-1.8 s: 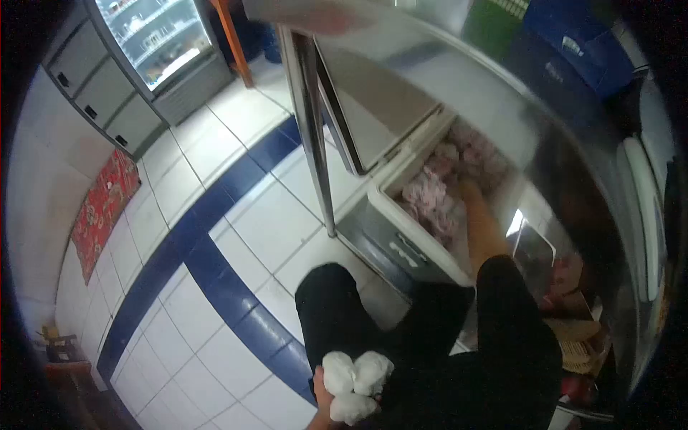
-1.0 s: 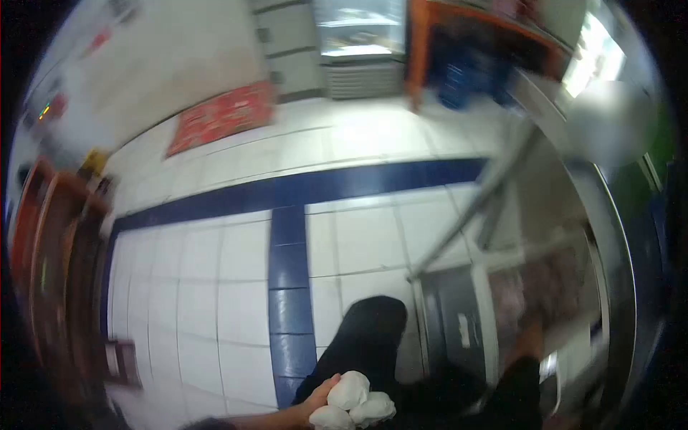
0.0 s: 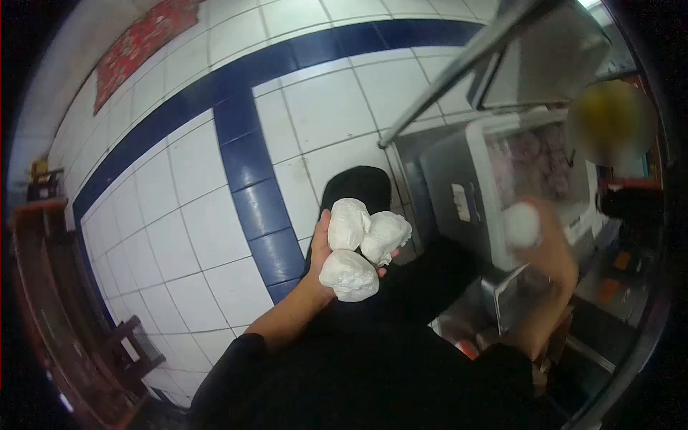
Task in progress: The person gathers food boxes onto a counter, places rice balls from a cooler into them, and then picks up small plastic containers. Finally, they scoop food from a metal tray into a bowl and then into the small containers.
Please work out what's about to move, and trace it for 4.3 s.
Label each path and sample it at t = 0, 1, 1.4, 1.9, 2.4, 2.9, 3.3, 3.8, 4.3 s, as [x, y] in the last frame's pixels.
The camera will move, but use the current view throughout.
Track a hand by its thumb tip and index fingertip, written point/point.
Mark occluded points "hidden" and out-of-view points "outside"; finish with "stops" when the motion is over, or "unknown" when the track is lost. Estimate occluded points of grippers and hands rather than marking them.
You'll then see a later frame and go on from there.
white wrapped rice ball: [347, 224] [363, 294] [366, 289] [365, 359] hidden hidden hidden hidden hidden
white wrapped rice ball: [385, 235] [394, 291] [398, 286] [368, 365] hidden hidden hidden hidden hidden
white wrapped rice ball: [349, 275] [355, 324] [354, 320] [307, 406] hidden hidden hidden hidden hidden
white wrapped rice ball: [521, 225] hidden hidden hidden hidden hidden hidden hidden outside
left hand: [322, 207]/[377, 211] [346, 273]/[377, 278] [339, 265]/[373, 269] [366, 327]/[395, 341] unknown
right hand: [514, 251]/[524, 199] [511, 151]/[517, 149] [511, 153]/[518, 151] [525, 284]/[503, 270] unknown

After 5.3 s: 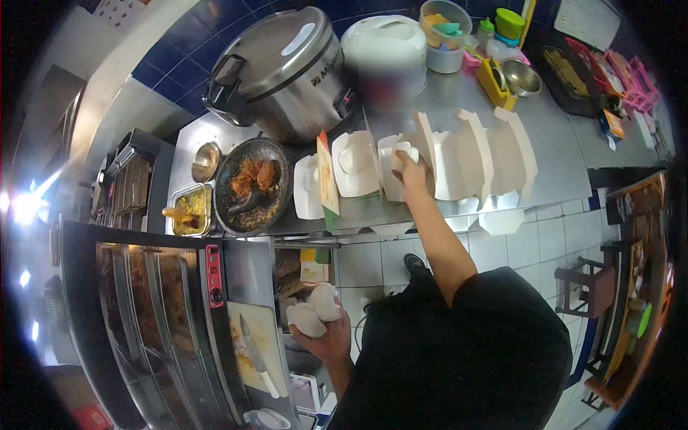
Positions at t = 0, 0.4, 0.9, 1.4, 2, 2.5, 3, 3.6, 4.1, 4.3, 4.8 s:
white wrapped rice ball: [305, 319] [322, 298] [459, 213] [450, 147] [444, 157] stops
white wrapped rice ball: [325, 301] [348, 286] [513, 199] [475, 152] stops
stack of clear plastic containers: hidden hidden hidden hidden [499, 46] [496, 48] [502, 31] [491, 124] [441, 282] [411, 323] [410, 365]
left hand: [289, 324]/[307, 298] [299, 298]/[329, 276] [479, 219]/[462, 204] [446, 142]/[450, 152] [446, 234]/[444, 236] [428, 356]/[423, 360] [423, 340]/[418, 339] [403, 327]/[401, 327] [370, 345]/[372, 341] [400, 378]/[351, 352] [418, 380]/[366, 362]
right hand: [399, 148]/[404, 146] [397, 189]/[401, 182] [513, 201]/[527, 185] [486, 163]/[486, 159] [498, 52]/[497, 49] [503, 51]/[502, 49] [509, 40]/[508, 36] [519, 146]/[518, 137] [471, 286]/[470, 284] [445, 329]/[438, 326] [448, 358]/[439, 357]

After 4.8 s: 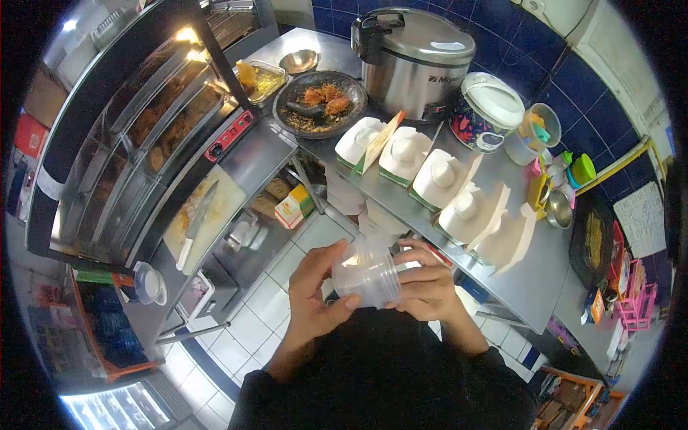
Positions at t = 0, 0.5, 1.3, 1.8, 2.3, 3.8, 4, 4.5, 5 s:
stack of clear plastic containers: [368, 273] [369, 261] [389, 263] [390, 271] [440, 257] [559, 176] [561, 173] [364, 250] [191, 285]
left hand: [361, 293]/[339, 240] [357, 291]/[335, 235] [378, 291]/[363, 231] [373, 301]/[361, 235] [413, 267]/[405, 224] [394, 223]/[379, 213] [385, 228]/[375, 217] [377, 280]/[356, 224] [190, 299]/[181, 285]
right hand: [392, 301]/[390, 290] [391, 289]/[393, 280] [387, 302]/[395, 283] [394, 305]/[392, 286] [435, 289]/[479, 242] [562, 165]/[560, 172] [567, 165]/[563, 167] [363, 249]/[355, 214] [192, 280]/[190, 264]

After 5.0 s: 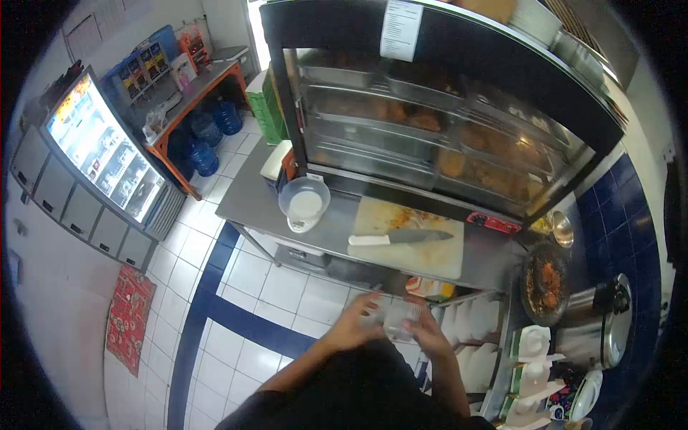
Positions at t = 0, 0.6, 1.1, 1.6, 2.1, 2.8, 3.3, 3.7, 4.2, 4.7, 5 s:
stack of clear plastic containers: [393, 318] [335, 258] [314, 245] [290, 234] [269, 223] [264, 220] [259, 228] [271, 229] [289, 224] [263, 240] [268, 251]
small clear plastic container: hidden hidden [266, 227] [288, 212] [251, 206] [245, 199] stops
small clear plastic container: hidden hidden hidden hidden hidden hidden hidden [260, 229] [278, 205] [270, 192] [270, 192]
left hand: [378, 325]/[379, 298] [344, 256]/[336, 218] [271, 222]/[265, 205] [277, 201]/[288, 205] [252, 214]/[248, 194] [261, 231]/[261, 215] [258, 227]/[264, 218] [263, 236]/[265, 220] [275, 232]/[270, 206] [256, 240]/[256, 215] [252, 242]/[250, 218]
right hand: [404, 321]/[406, 297] [337, 238]/[334, 233] [309, 226]/[314, 224] [294, 232]/[307, 231] [258, 221]/[276, 207] [259, 222]/[273, 206] [257, 220]/[268, 218] [274, 215]/[295, 210] [278, 212]/[297, 202] [260, 221]/[266, 216] [258, 227]/[263, 225]

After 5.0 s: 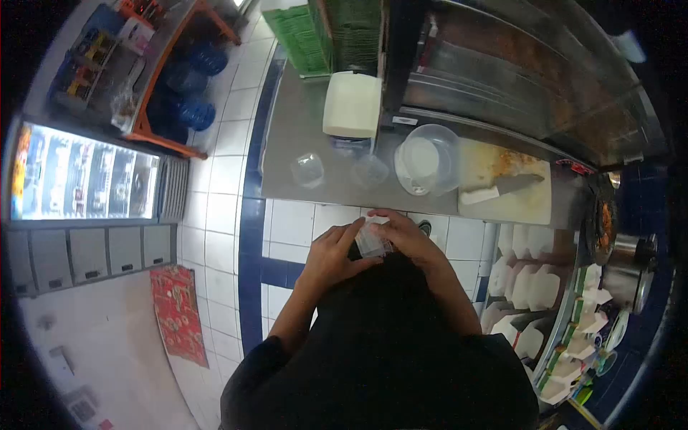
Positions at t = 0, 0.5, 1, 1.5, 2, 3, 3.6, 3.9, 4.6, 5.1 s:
stack of clear plastic containers: [371, 239] [382, 196] [376, 187] [378, 186] [376, 181] [387, 181] hidden hidden hidden hidden
small clear plastic container: hidden [338, 190] [318, 167] stops
translucent plastic bowl: [430, 158] [430, 158] [430, 158] [430, 158] [431, 157] [482, 175] [422, 157] [424, 157] [442, 155] [442, 155]
sliding glass door with red handle: [495, 70] [495, 70] [495, 70] [495, 70] [495, 70] [495, 70] [495, 70] [495, 70] [500, 67] [567, 98]
left hand: [376, 257]/[359, 220] [348, 205]/[323, 190] [331, 196]/[311, 187] [361, 197]/[353, 187] [329, 197]/[330, 202] [373, 180]/[372, 178] [399, 167]/[399, 163] [411, 149]/[404, 145] [453, 63]/[439, 48] [458, 113]/[454, 105]
right hand: [372, 227]/[368, 216] [374, 206]/[386, 178] [361, 196]/[369, 167] [363, 197]/[384, 163] [441, 176]/[460, 167] [499, 200]/[501, 189] [451, 168]/[453, 165] [498, 163]/[497, 159] [430, 217]/[430, 195] [428, 213]/[432, 192]

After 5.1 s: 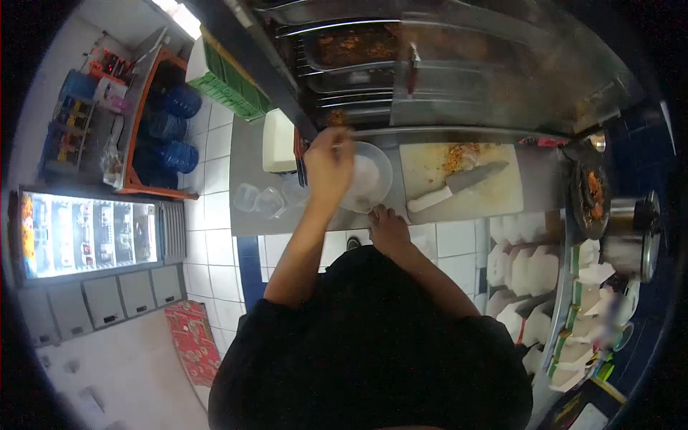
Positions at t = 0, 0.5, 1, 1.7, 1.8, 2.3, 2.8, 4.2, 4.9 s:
left hand: [352, 136]/[350, 127] [334, 139]/[327, 144] [356, 151]/[355, 154] [343, 157]/[341, 160] [340, 161]/[337, 162] [302, 213]/[306, 211] [272, 249]/[280, 242] [331, 170]/[343, 173] [339, 140]/[350, 147]
right hand: [375, 227]/[375, 207] [409, 153]/[394, 152] [385, 151]/[383, 156] [386, 232]/[387, 214] [384, 235]/[385, 216] [381, 237]/[383, 215] [360, 113]/[379, 93] [380, 90]/[383, 94] [392, 90]/[386, 94]

